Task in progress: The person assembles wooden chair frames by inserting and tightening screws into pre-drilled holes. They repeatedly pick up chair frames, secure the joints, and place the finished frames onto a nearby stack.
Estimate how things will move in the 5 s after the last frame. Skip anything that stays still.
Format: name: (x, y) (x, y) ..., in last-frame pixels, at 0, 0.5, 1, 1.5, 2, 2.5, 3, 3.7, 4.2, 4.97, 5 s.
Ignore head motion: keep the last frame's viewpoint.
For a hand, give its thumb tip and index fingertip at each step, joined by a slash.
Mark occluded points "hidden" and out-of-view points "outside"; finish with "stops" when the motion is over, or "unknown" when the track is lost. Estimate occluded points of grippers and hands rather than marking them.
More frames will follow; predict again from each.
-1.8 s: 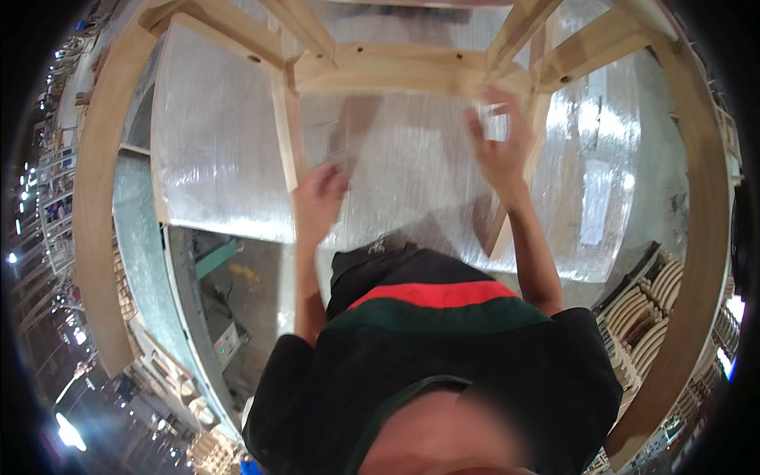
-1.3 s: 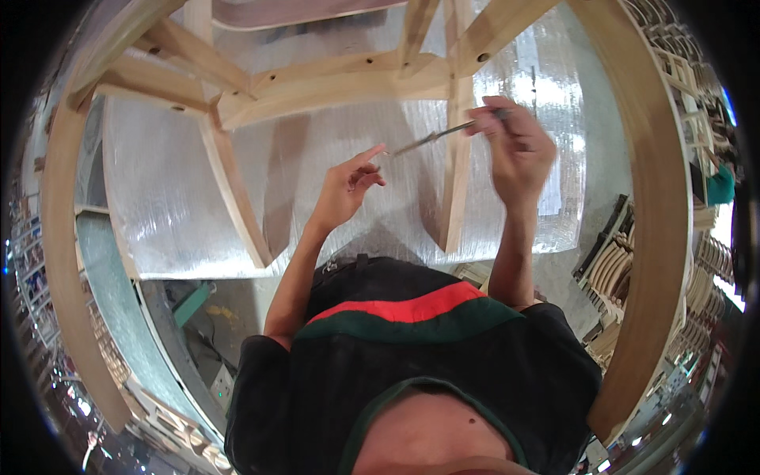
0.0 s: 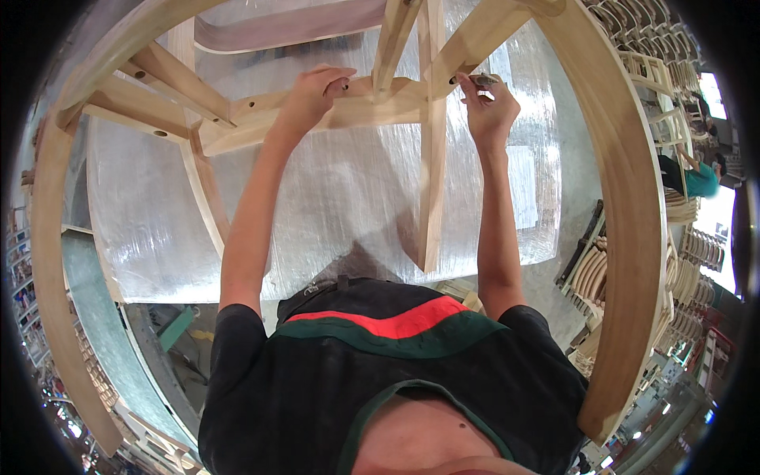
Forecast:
long hex key with bolt: (481, 81) (486, 80) (484, 79) (490, 81) (486, 83) (484, 80) (484, 84) (483, 80) (479, 82) (500, 79) (497, 78)
small hex key with bolt: (344, 85) (347, 81) (349, 77) (349, 86) (334, 80) (349, 79) (357, 78) (341, 79) (331, 81) (359, 62) (357, 64)
left hand: (350, 84)/(353, 73) (351, 83)/(355, 75) (363, 84)/(353, 68) (369, 110)/(337, 100) (360, 83)/(350, 76) (346, 84)/(350, 76) (356, 86)/(352, 79) (350, 85)/(356, 79) (350, 90)/(350, 69) (374, 77)/(376, 64) (373, 78)/(374, 65)
right hand: (463, 80)/(469, 77) (466, 79)/(467, 77) (468, 83)/(474, 79) (496, 86)/(493, 73) (465, 80)/(473, 80) (464, 79)/(472, 80) (458, 80)/(473, 82) (459, 77)/(470, 82) (463, 84)/(469, 85) (481, 76)/(484, 79) (478, 75)/(482, 79)

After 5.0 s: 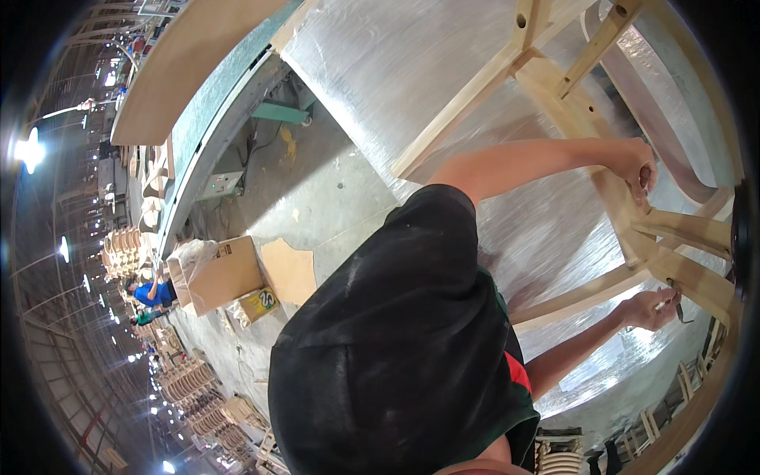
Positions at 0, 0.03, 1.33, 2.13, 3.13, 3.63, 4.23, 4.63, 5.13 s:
long hex key with bolt: (676, 304) (676, 301) (626, 207) outside (487, 4) stops
small hex key with bolt: (645, 178) (643, 177) (604, 222) hidden hidden hidden hidden hidden hidden
left hand: (640, 199)/(648, 193) (640, 199)/(648, 192) (604, 220)/(609, 211) outside (494, 0)/outside (495, 2)/outside (495, 4)/outside (501, 6)/outside (502, 6)/outside
right hand: (673, 288)/(671, 290) (673, 285)/(670, 288) (616, 211)/(621, 215) (579, 97)/(587, 103) (581, 98)/(590, 106) (583, 101)/(582, 102) (579, 89)/(585, 97) (583, 91)/(594, 99) (587, 98)/(588, 102)

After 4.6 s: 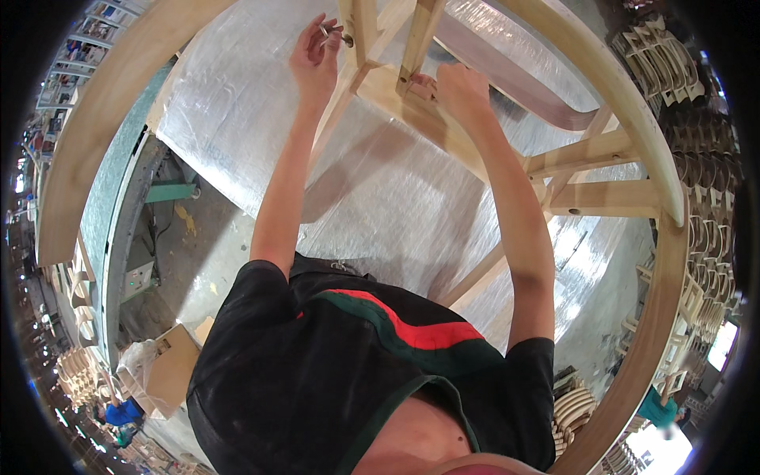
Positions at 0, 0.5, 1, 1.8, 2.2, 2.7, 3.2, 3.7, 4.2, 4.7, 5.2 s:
wooden armrest frame with handwriting: (564, 33) (564, 33) (564, 33) (564, 33) (564, 33) (564, 33) (564, 33) (564, 33) (564, 33) (549, 27) outside
long hex key with bolt: (331, 32) (329, 29) (330, 28) (327, 30) (331, 30) (328, 29) (330, 30) (331, 28) (319, 24) (373, 257) (245, 138)
small hex key with bolt: hidden hidden (433, 92) hidden hidden hidden (430, 91) (438, 101) (439, 100) (309, 111) (256, 123)
left hand: (338, 30)/(330, 20) (339, 29)/(337, 20) (337, 31)/(333, 26) (335, 32)/(327, 28) (333, 29)/(327, 18) (336, 32)/(336, 21) (345, 36)/(339, 29) (344, 37)/(341, 35) (327, 26)/(331, 24) (388, 233)/(390, 245) (257, 126)/(250, 125)
right hand: (434, 82)/(448, 85) (438, 87)/(441, 91) (435, 93)/(438, 91) (433, 86)/(447, 87) (434, 85)/(444, 92) (430, 90)/(442, 95) (431, 92)/(431, 83) (443, 91)/(447, 87) (446, 96)/(449, 87) (657, 137)/(616, 63) unknown

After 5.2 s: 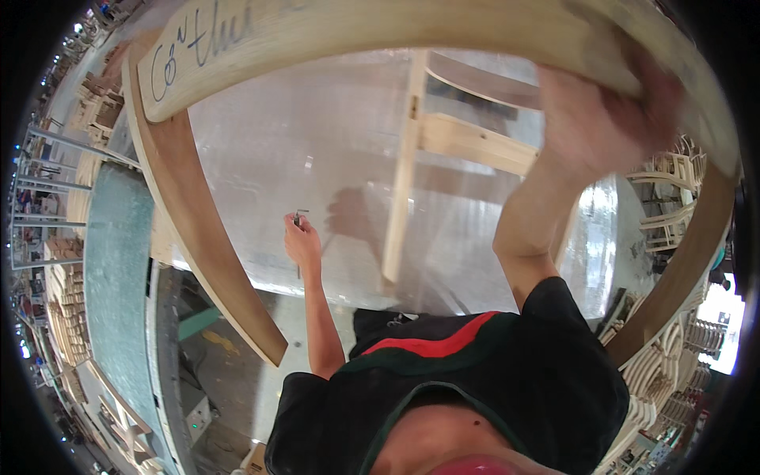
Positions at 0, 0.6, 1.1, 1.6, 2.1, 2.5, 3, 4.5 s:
wooden chair back frame with curved backrest: (481, 145) (481, 145) (481, 148) (500, 299) (586, 402) (569, 465) (549, 454) (506, 455)
wooden armrest frame with handwriting: (404, 24) (290, 75) (268, 80) (268, 80) hidden hidden hidden hidden
long hex key with bolt: (298, 232) (232, 233) hidden hidden hidden hidden hidden hidden
left hand: (307, 216)/(297, 217) (260, 206)/(243, 202) (257, 196)/(234, 195) (510, 311)/(522, 289) (522, 460)/(526, 444) outside (552, 474)/(553, 461) outside
right hand: (645, 85)/(625, 29) (252, 80)/(262, 59) (381, 212)/(396, 212) outside/(503, 463) outside outside outside outside

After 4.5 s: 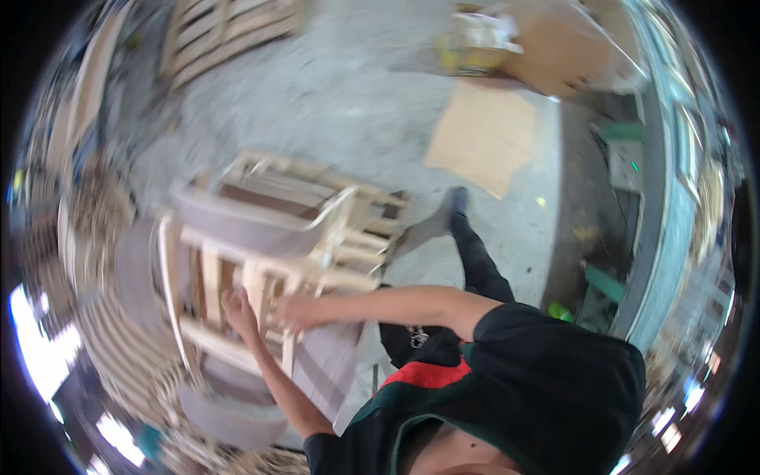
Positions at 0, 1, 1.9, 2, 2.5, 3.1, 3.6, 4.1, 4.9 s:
bunch of white foam pieces: hidden hidden (543, 5) outside outside (577, 9) (589, 19) (590, 33) (417, 351)
white foam piece: hidden hidden hidden hidden (586, 16) (609, 14) (605, 22) (607, 41) hidden
left hand: (243, 296)/(227, 300) (576, 11)/(570, 7) (549, 9)/(542, 5) (548, 3)/outside outside (586, 13)/(572, 6) (584, 9)/(586, 11) (600, 30)/(593, 25) (409, 351)/(396, 341)
right hand: (295, 332)/(289, 320) (581, 38)/(580, 39) (545, 18)/(544, 13) (544, 20)/(542, 17) (584, 9)/(581, 12) (610, 13)/(609, 15) (609, 24)/(607, 25) (597, 29)/(591, 27) (426, 329)/(415, 331)

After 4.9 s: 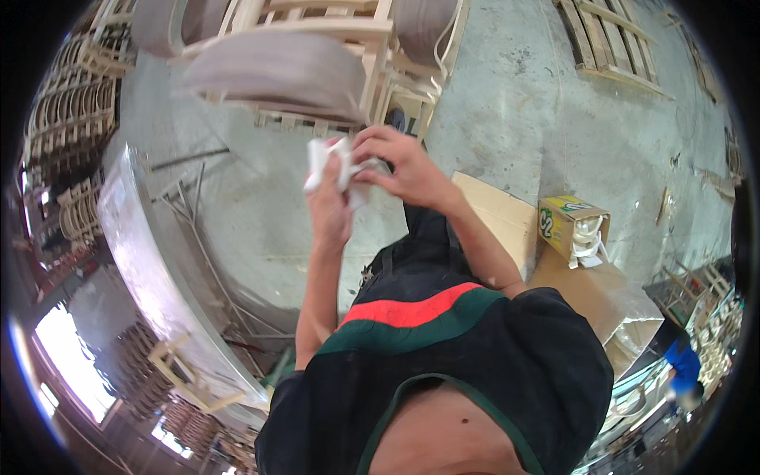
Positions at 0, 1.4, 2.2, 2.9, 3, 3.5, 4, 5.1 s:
wooden chair back frame with curved backrest: (291, 30) (291, 30) (291, 30) (288, 1) outside outside outside outside
bunch of white foam pieces: (330, 164) outside (387, 32) (132, 18) (132, 16) outside outside outside
left hand: (329, 154)/(333, 139) outside (394, 33)/(379, 36) (146, 3)/(137, 21) (148, 1)/(138, 18) outside outside outside
right hand: (367, 169)/(364, 155) outside outside outside outside outside outside outside

